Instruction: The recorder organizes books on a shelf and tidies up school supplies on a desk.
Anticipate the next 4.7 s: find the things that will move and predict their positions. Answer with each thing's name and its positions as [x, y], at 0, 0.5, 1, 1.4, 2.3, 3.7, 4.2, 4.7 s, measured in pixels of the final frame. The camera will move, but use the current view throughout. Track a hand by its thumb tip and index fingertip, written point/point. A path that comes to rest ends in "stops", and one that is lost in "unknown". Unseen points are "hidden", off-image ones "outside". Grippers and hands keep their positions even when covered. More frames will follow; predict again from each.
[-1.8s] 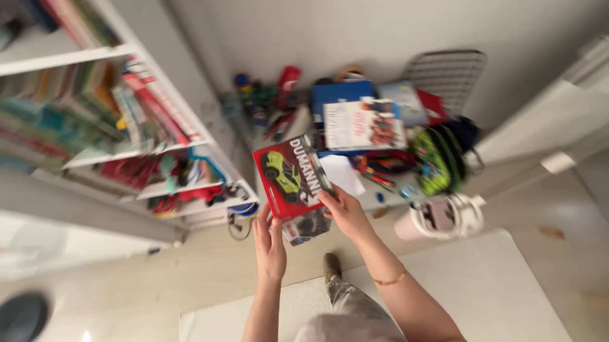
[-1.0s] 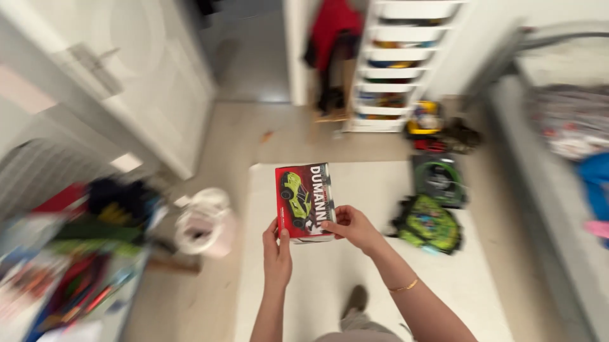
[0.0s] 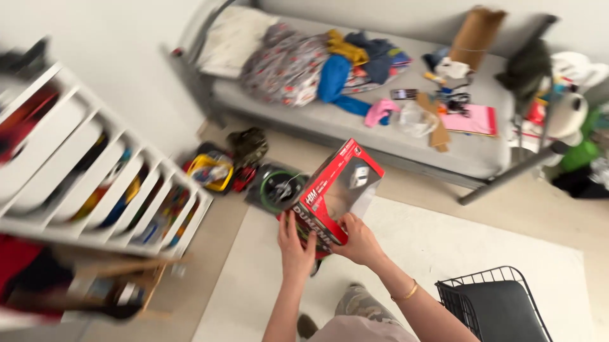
red toy car box: [335, 195] [369, 140] [376, 103] [371, 90] hidden hidden hidden hidden
left hand: [314, 233]/[291, 212] [353, 183]/[334, 160] [342, 147]/[336, 129] [323, 148]/[312, 128] outside outside outside outside
right hand: [331, 246]/[342, 227] [361, 189]/[369, 172] [349, 133]/[358, 121] [340, 130]/[344, 116] outside outside outside outside

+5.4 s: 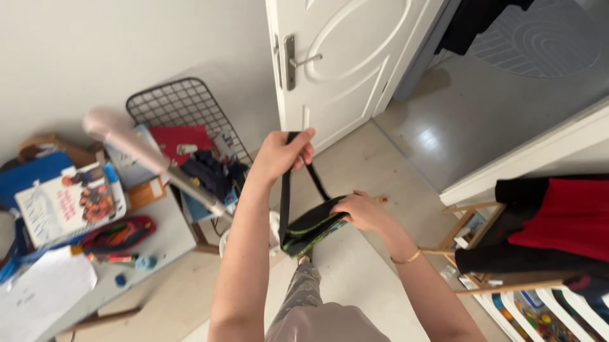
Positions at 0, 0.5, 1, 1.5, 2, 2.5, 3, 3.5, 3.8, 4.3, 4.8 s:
green shoulder bag with black strap: [315, 226] [286, 170] [264, 82] [281, 99] [319, 122] [352, 144] [354, 141] stops
small navy bag: [211, 174] [211, 174] [211, 174] [211, 174] [211, 174] [211, 174] [211, 174] [211, 174] [211, 174] [208, 169] [257, 132]
white door: [343, 62] [343, 62] [377, 26] [455, 92] stops
left hand: [312, 132]/[309, 154] [266, 64]/[269, 72] [262, 51]/[260, 49] [275, 55]/[284, 49] [327, 77]/[317, 75] [385, 101]/[388, 92] [378, 94]/[378, 86] [255, 122]/[254, 119] [233, 165]/[230, 162] [218, 177]/[202, 181] [251, 146]/[237, 144]
right hand: [343, 220]/[334, 216] [292, 158]/[288, 162] [281, 56]/[279, 48] [285, 72]/[288, 63] [329, 90]/[333, 77] [374, 115]/[385, 101] [371, 103]/[381, 88] [268, 126]/[264, 122] [228, 161]/[230, 157] [220, 170]/[223, 168] [274, 124]/[270, 128]

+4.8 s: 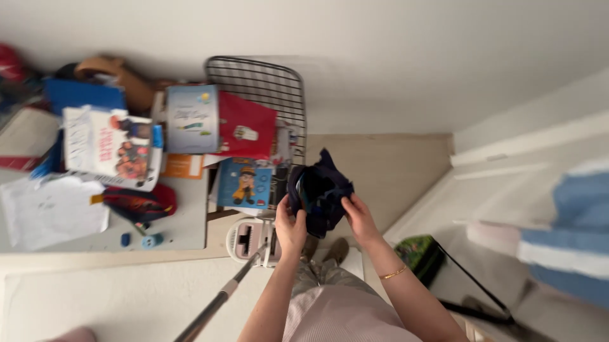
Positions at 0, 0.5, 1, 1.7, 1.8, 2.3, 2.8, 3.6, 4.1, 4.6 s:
small navy bag: [319, 195] [381, 196] [396, 209] [389, 203] [395, 208] [414, 236] [430, 240] [422, 259] [433, 265] [433, 265]
left hand: [301, 211]/[289, 195] [377, 235]/[387, 219] [399, 235]/[419, 238] [420, 222]/[415, 215] [413, 207]/[408, 202] [437, 196]/[428, 200] [487, 242]/[486, 237] [470, 279]/[490, 282] [368, 208]/[376, 201] [234, 218]/[216, 207]
right hand: [343, 198]/[336, 195] [409, 205]/[402, 196] [425, 203]/[416, 200] [413, 227]/[421, 225] [421, 230]/[429, 229] [448, 260]/[455, 263] [434, 264]/[440, 259] [481, 293]/[497, 288] [393, 229]/[395, 220] [254, 197]/[251, 189]

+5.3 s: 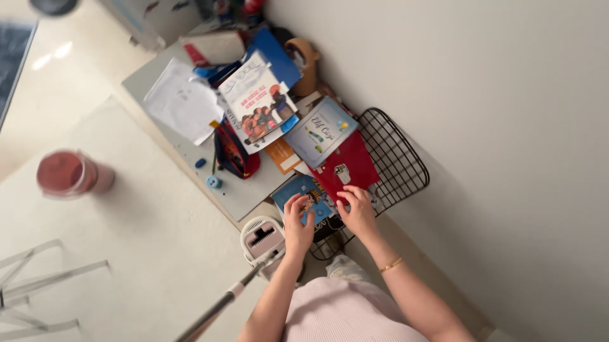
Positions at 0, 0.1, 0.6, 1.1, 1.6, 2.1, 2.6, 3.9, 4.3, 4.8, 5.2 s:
white Anadolu Masalları storybook: [257, 99] [257, 99] [257, 99] [278, 108] [278, 91] [276, 86] [269, 91] stops
red folder with stickers: [344, 168] [344, 168] [344, 168] [344, 168] [344, 168] [344, 168] [344, 168] [341, 158] [356, 141] [326, 121] [316, 120]
left hand: [312, 211]/[307, 198] [312, 204]/[309, 197] [290, 193]/[290, 187] [283, 193]/[282, 186] [282, 196]/[280, 189] [289, 209]/[286, 203] [315, 205]/[311, 199] [306, 172]/[310, 171] [314, 174]/[301, 166] [307, 175]/[295, 167] [313, 191]/[301, 185]
right hand: [339, 201]/[340, 193] [342, 196]/[342, 188] [328, 157]/[327, 152] [305, 124]/[315, 124] [315, 106]/[315, 105] [307, 104]/[308, 101] [344, 138]/[344, 131] [361, 152]/[356, 154] [379, 158]/[377, 144] [336, 137]/[331, 139] [348, 160]/[353, 168]

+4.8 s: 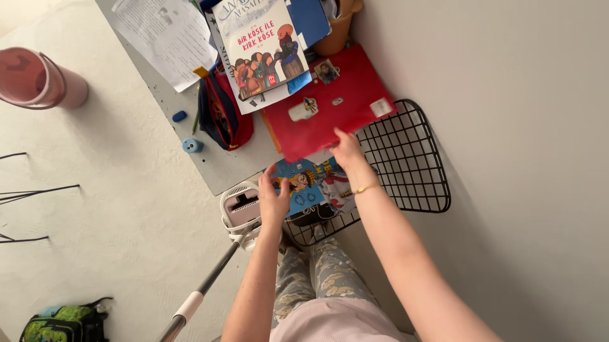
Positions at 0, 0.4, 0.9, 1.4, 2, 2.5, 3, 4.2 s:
gray Superman-print garment: [337, 188] [337, 188] [338, 174] [332, 199] [279, 220] [252, 216] [248, 223] [253, 223]
metal pocket watch with chain: hidden hidden hidden hidden [317, 201] [317, 201] [304, 196] [344, 196]
left hand: [286, 178]/[274, 164] [293, 190]/[282, 179] [301, 194]/[295, 186] [317, 203]/[298, 174] [276, 226]/[273, 222] [251, 224]/[246, 218] [247, 229]/[241, 225] [254, 229]/[249, 223]
right hand: [338, 127]/[332, 126] [347, 155]/[351, 162] [341, 187]/[366, 164] [347, 211]/[342, 198] [324, 181]/[342, 166] [323, 191]/[327, 188] [286, 194]/[305, 187] [341, 197]/[345, 189]

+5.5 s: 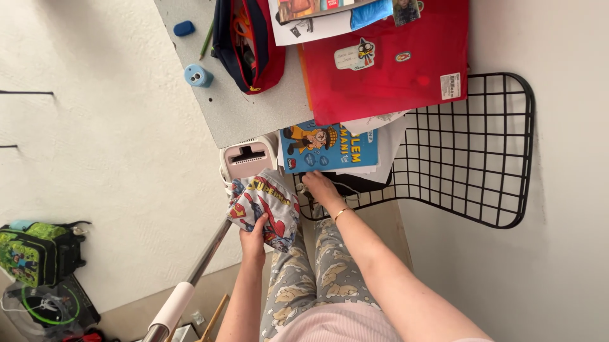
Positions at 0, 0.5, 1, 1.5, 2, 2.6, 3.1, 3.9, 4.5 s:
gray Superman-print garment: [264, 208] [263, 217] [213, 323] outside outside outside outside hidden hidden
metal pocket watch with chain: [306, 188] [340, 186] [274, 224] outside outside outside outside hidden hidden
left hand: [265, 215]/[258, 208] [266, 227]/[261, 217] [189, 323]/[209, 291] outside outside outside outside unknown
right hand: [312, 185]/[307, 183] [336, 190]/[332, 182] [256, 237]/[264, 251] outside outside outside outside unknown

